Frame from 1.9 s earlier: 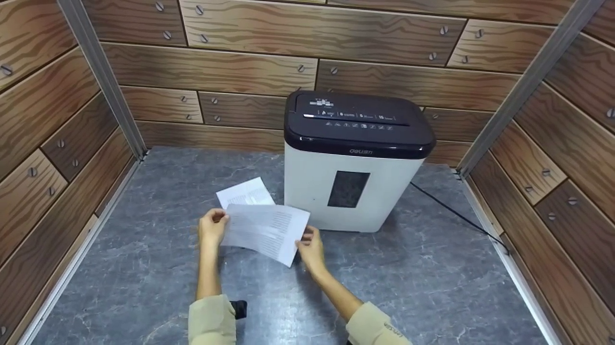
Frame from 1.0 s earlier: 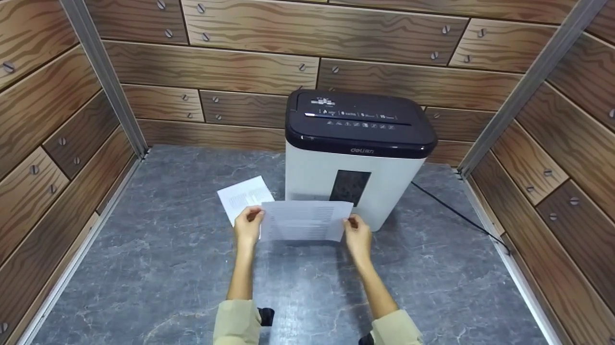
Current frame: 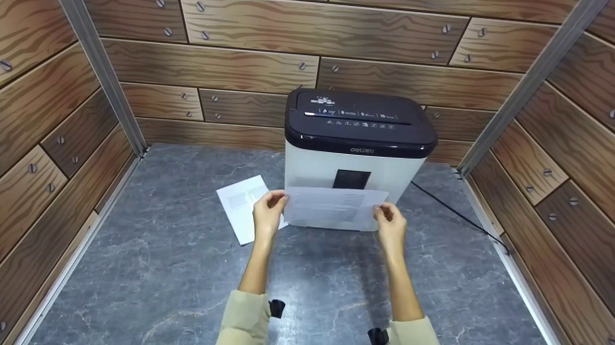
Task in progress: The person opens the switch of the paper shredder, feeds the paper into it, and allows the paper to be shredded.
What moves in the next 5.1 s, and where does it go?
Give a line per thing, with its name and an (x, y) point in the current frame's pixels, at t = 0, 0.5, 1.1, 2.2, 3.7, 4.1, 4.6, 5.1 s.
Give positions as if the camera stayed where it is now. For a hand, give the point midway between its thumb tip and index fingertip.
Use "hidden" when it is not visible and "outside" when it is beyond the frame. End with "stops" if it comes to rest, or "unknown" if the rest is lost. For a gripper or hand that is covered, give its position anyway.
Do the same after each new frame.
white printed paper sheet: (334, 206) (344, 190) (364, 161) (367, 119) (362, 114) (362, 114) (362, 114) hidden
left hand: (296, 199) (302, 185) (311, 155) (321, 120) (323, 129) stops
right hand: (384, 210) (397, 196) (422, 170) (427, 131) (418, 137) stops

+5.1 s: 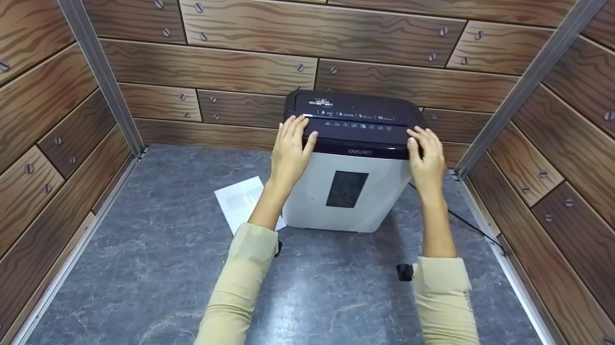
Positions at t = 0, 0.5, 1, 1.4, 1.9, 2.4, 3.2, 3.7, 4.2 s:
right hand: (416, 142) (416, 141) (416, 141) (415, 142) (416, 142) (415, 142) (415, 141) (416, 142) (412, 154)

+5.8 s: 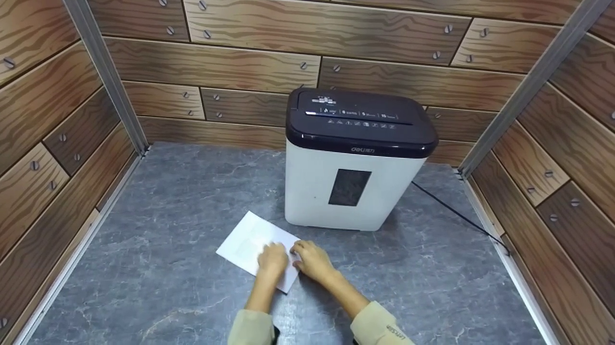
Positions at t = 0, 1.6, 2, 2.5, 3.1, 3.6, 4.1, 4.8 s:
white printed paper sheet: (258, 249) (296, 240) (309, 226) (330, 207) (347, 180) (360, 162) (380, 118) (378, 110)
right hand: (304, 259) (346, 243) (359, 231) (384, 210) (409, 184) (427, 165) (457, 123) (446, 112)

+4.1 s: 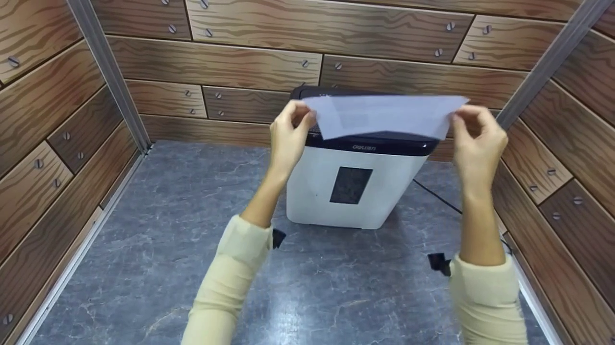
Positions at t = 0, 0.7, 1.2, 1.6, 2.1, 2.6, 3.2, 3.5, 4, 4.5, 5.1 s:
white printed paper sheet: (381, 115) (379, 108) (370, 112) (372, 111) (373, 111) (377, 110) (379, 113) (378, 110) (366, 111) stops
right hand: (458, 120) (447, 109) (433, 114) (435, 114) (436, 115) (441, 111) (441, 111) (438, 117) (434, 127) (427, 140) (427, 142)

